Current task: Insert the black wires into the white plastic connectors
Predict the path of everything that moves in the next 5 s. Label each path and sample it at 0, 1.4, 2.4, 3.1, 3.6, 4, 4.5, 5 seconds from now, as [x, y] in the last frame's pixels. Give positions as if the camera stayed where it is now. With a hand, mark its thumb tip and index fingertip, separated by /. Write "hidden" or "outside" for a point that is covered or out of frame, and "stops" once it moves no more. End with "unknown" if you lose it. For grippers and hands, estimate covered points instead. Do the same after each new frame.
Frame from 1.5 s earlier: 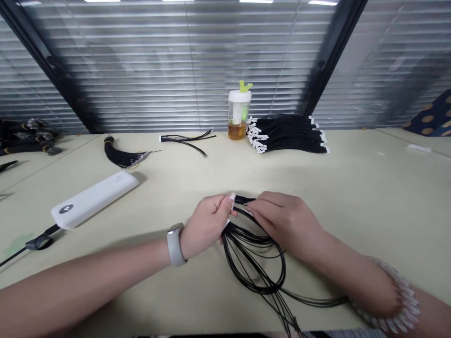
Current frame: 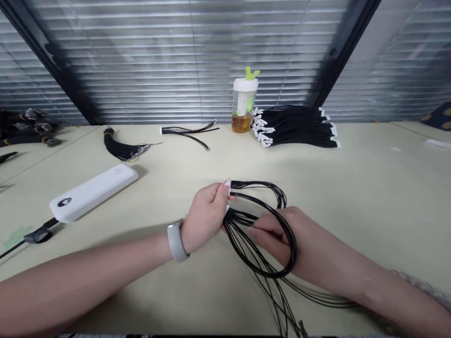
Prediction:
black wire harness with white connectors: [258, 228] [264, 234] [264, 240] [263, 239] [258, 233] stops
left hand: [232, 181]/[233, 202] [239, 190]/[232, 214] [241, 195]/[232, 218] [242, 192]/[238, 215] [236, 184]/[234, 206] [235, 184]/[234, 205] [235, 188]/[234, 207] [235, 188]/[236, 206]
right hand: [259, 239]/[284, 254] [306, 168]/[310, 146] [263, 207]/[270, 224] [261, 208]/[262, 206] [267, 241]/[297, 258] [259, 245]/[280, 264] [242, 229]/[254, 251] [245, 231]/[256, 247]

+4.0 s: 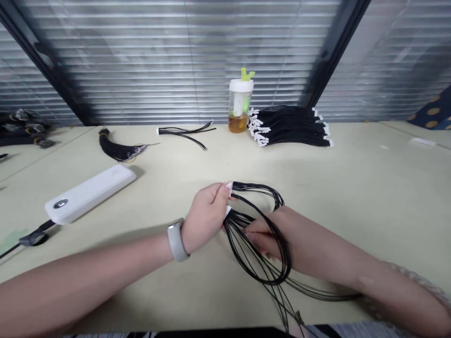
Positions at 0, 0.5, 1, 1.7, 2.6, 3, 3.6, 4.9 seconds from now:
black wire harness with white connectors: [256, 230] [261, 231] [259, 231] [257, 205] [220, 180] [221, 186] [222, 194] [225, 192]
left hand: [233, 182]/[232, 203] [233, 186]/[233, 205] [233, 186]/[234, 204] [226, 175]/[233, 194] [198, 153]/[204, 169] [203, 155]/[206, 172] [207, 160]/[208, 177] [207, 161]/[213, 177]
right hand: [257, 240]/[278, 258] [240, 226]/[252, 247] [243, 227]/[254, 242] [282, 190]/[284, 191] [229, 152]/[228, 153] [220, 169]/[222, 175] [220, 172]/[220, 178] [222, 172]/[221, 176]

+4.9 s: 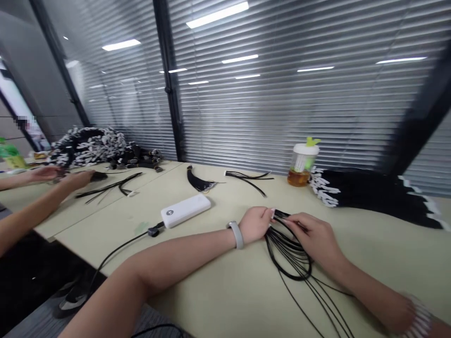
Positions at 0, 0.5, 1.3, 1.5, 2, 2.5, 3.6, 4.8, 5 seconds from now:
black wire harness with white connectors: [288, 244] [284, 246] [286, 248] [286, 251] [287, 252] [288, 252] [288, 239] [298, 247] [302, 250]
right hand: [286, 222]/[285, 226] [285, 222]/[283, 226] [285, 223]/[282, 228] [285, 224]/[281, 230] [287, 226]/[282, 231] [287, 227]/[282, 231] [291, 229]/[314, 239] unknown

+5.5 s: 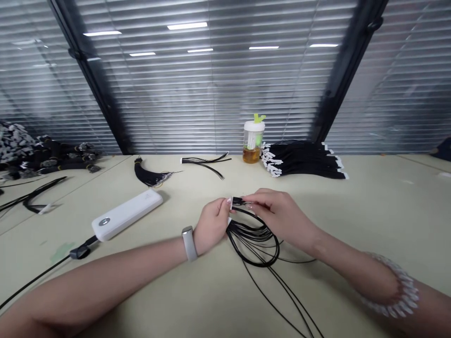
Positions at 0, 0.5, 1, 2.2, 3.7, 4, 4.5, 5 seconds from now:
right hand: [252, 204]/[244, 206] [247, 208]/[249, 204] [247, 209]/[251, 208] [241, 236]/[249, 249] [249, 209]/[246, 215] [249, 214]/[246, 220] stops

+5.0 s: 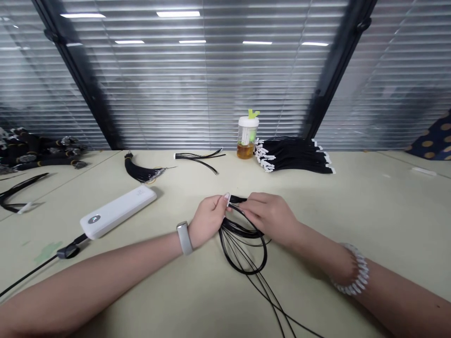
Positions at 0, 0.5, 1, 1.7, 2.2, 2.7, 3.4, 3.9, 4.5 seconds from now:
black wire harness with white connectors: [242, 232] [242, 232] [243, 233] [243, 237] [243, 231] [247, 234] [252, 237] [253, 237] [254, 233]
right hand: [244, 207]/[241, 213] [243, 209]/[246, 216] [243, 208]/[244, 215] [242, 210]/[246, 218] [250, 212]/[252, 206] [238, 241]/[259, 254] [235, 239]/[246, 259] [240, 242]/[245, 256] [294, 182]/[290, 161]

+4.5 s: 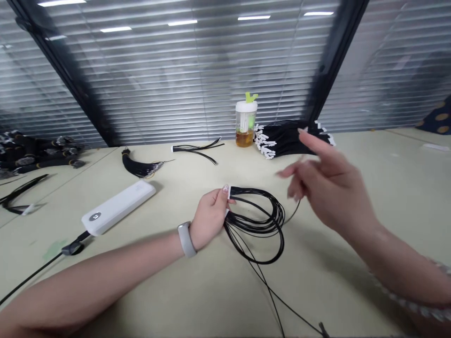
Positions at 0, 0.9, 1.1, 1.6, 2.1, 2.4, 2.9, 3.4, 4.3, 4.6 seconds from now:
black wire harness with white connectors: [254, 222] [257, 234] [256, 234] [256, 243] [251, 226] [250, 218] [252, 219] [252, 214] [257, 233] [254, 236]
left hand: [230, 188]/[232, 206] [234, 195]/[234, 216] [234, 194]/[233, 216] [237, 198]/[237, 219] [230, 189]/[232, 206] [226, 183]/[228, 202] [229, 184]/[230, 204] [227, 184]/[231, 201] [232, 192]/[235, 214] [234, 194]/[235, 215]
right hand: [296, 166]/[291, 144] [255, 201]/[262, 215] [253, 204]/[257, 214] [248, 209]/[250, 219] [258, 213]/[265, 205] [251, 238]/[271, 254] [243, 240]/[244, 252] [307, 163]/[298, 153] [261, 206]/[261, 216] [257, 208]/[256, 217]

